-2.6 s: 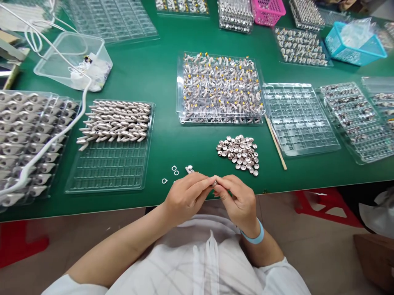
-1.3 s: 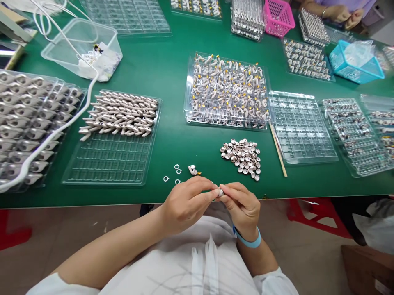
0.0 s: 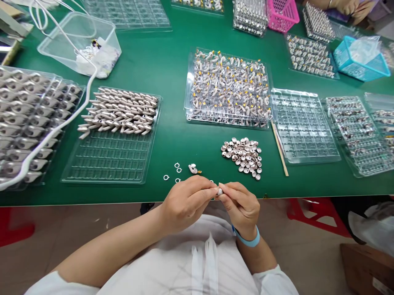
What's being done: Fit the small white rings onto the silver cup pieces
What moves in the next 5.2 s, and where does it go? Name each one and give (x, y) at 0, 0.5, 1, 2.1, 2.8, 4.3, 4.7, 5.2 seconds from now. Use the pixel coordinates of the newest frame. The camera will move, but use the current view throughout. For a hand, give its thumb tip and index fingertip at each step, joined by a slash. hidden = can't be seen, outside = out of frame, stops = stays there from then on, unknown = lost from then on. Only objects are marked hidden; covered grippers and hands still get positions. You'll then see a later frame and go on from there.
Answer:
silver teardrop-shaped shell: (218, 192) (215, 192) (213, 191) hidden (216, 186) hidden hidden (215, 183)
round silver cap: (220, 192) (217, 192) (215, 191) hidden (218, 187) (216, 185) stops
left hand: (211, 194)/(220, 194) (209, 193)/(216, 195) (208, 191)/(215, 194) (211, 185)/(221, 182) (212, 190)/(217, 190) (210, 189)/(217, 193) (208, 186)/(216, 189) (211, 184)/(217, 185)
right hand: (221, 196)/(221, 187) (220, 197)/(217, 187) (218, 196)/(215, 186) (217, 189)/(212, 176) (219, 193)/(214, 179) (217, 192)/(211, 183) (216, 189)/(210, 183) (219, 189)/(212, 187)

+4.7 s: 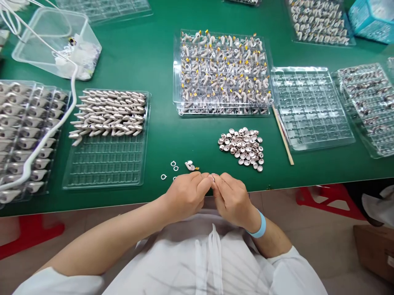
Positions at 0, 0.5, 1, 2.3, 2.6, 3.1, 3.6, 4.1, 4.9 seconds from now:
silver teardrop-shaped shell: hidden (212, 179) hidden hidden hidden hidden (217, 186) (216, 186) hidden
round silver cap: (214, 180) (214, 179) (218, 177) hidden hidden (217, 180) (220, 186) (219, 186) (216, 189)
left hand: (205, 183)/(214, 185) (208, 182)/(214, 182) (211, 183)/(219, 182) (207, 183)/(215, 185) (206, 181)/(214, 183) (212, 182)/(217, 180) (211, 188)/(219, 191) (210, 189)/(220, 189) (206, 193)/(221, 191)
right hand: (214, 186)/(208, 180) (216, 186)/(209, 184) (220, 184)/(211, 179) (218, 185)/(209, 178) (216, 184)/(208, 178) (220, 186)/(212, 176) (222, 192)/(214, 178) (220, 191)/(211, 182) (218, 194)/(210, 183)

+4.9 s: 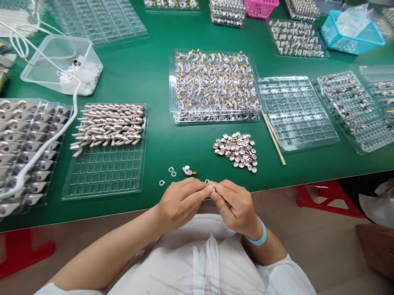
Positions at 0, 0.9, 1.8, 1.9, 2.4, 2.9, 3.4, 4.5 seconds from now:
round silver cap: (213, 190) (212, 189) (213, 186) (213, 186) (212, 184) (213, 180) (211, 181) (212, 178)
left hand: (204, 194)/(217, 191) (203, 192)/(213, 191) (204, 190)/(214, 186) (203, 191)/(215, 187) (205, 189)/(214, 186) (206, 182)/(213, 183) (203, 182)/(211, 184) (206, 179)/(212, 182)
right hand: (215, 195)/(206, 184) (213, 195)/(205, 187) (214, 192)/(209, 179) (214, 193)/(209, 180) (214, 191)/(209, 178) (214, 186)/(208, 177) (213, 187)/(205, 183) (214, 182)/(207, 185)

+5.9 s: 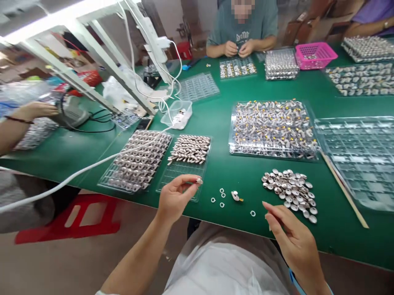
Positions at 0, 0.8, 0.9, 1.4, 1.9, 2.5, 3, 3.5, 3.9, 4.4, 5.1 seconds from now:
silver teardrop-shaped shell: (199, 181) (171, 161) (172, 161) (171, 163) stops
silver shell with yellow tab: (236, 196) (236, 196) (236, 196) (236, 196) (237, 197) (239, 199) (265, 213) (265, 214) (268, 215) (275, 223) (268, 222)
left hand: (199, 184)/(198, 181) (171, 164)/(171, 165) (171, 164)/(171, 166) (174, 162)/(170, 166) (236, 196)/(238, 194) (240, 199)/(243, 198) (260, 213)/(271, 212) (264, 216)/(270, 209) (265, 213)/(269, 213) (269, 219)/(275, 220) (266, 217)/(269, 221)
right hand: (269, 218)/(263, 205) (264, 215)/(257, 206) (264, 215)/(256, 206) (272, 217)/(263, 208) (289, 207)/(285, 204) (268, 213)/(263, 201) (261, 216)/(262, 205) (272, 222)/(272, 212) (270, 220)/(269, 209) (271, 223)/(270, 220) (276, 221)/(274, 225)

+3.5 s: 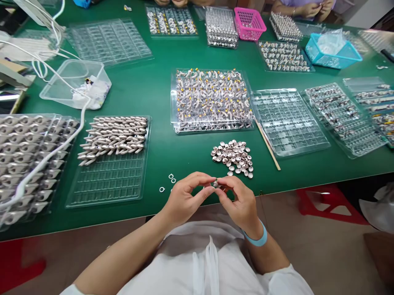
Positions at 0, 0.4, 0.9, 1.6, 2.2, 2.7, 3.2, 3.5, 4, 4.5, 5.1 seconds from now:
round silver cap: (230, 174) (230, 174) (230, 174) (230, 174) (230, 174) (230, 174) (230, 174) (232, 174) (232, 179) (223, 183) (210, 189)
silver shell with yellow tab: (215, 185) (218, 185) (223, 190) (218, 191) (218, 195) (217, 198) (246, 197) (245, 196) (237, 192) (216, 194) (213, 191)
small white ring: hidden hidden hidden hidden (218, 191) (216, 196) (205, 173) stops
left hand: (212, 188)/(216, 180) (213, 185)/(216, 184) (216, 190)/(219, 189) (213, 189)/(216, 192) (213, 191)/(216, 197) (212, 195)/(214, 200) (196, 175)/(202, 176) (229, 179)/(230, 175) (229, 183)/(230, 183) (215, 189)/(219, 182) (210, 191)/(216, 185)
right hand: (220, 191)/(218, 183) (219, 190)/(216, 181) (219, 192)/(218, 190) (223, 189)/(221, 193) (221, 192)/(220, 198) (218, 196)/(219, 200) (245, 192)/(245, 198) (247, 191)/(247, 196) (242, 190)/(240, 193) (222, 197)/(220, 198) (216, 189)/(217, 193)

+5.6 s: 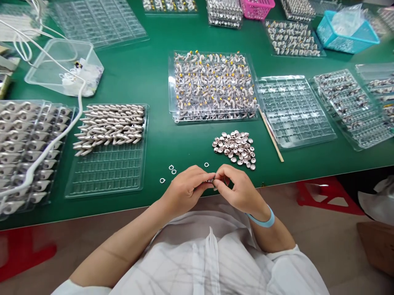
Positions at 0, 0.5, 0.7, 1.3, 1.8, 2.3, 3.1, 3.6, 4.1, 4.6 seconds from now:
silver shell with yellow tab: (214, 184) (215, 178) (215, 175) (215, 178) (219, 177) (219, 179) (219, 182) (217, 180) (217, 179) (213, 177)
left hand: (210, 183)/(219, 177) (211, 183)/(219, 176) (210, 177)/(213, 172) (213, 179)/(215, 176) (215, 182)/(218, 178) (214, 184)/(218, 179) (211, 186)/(218, 181) (214, 180)/(217, 179) (210, 180)/(216, 177) (212, 188)/(213, 187)
right hand: (217, 181)/(217, 186) (215, 179)/(218, 181) (215, 180)/(217, 169) (218, 179)/(218, 178) (218, 183)/(217, 178) (217, 183)/(219, 179) (215, 185)/(219, 183) (219, 186)/(218, 177) stops

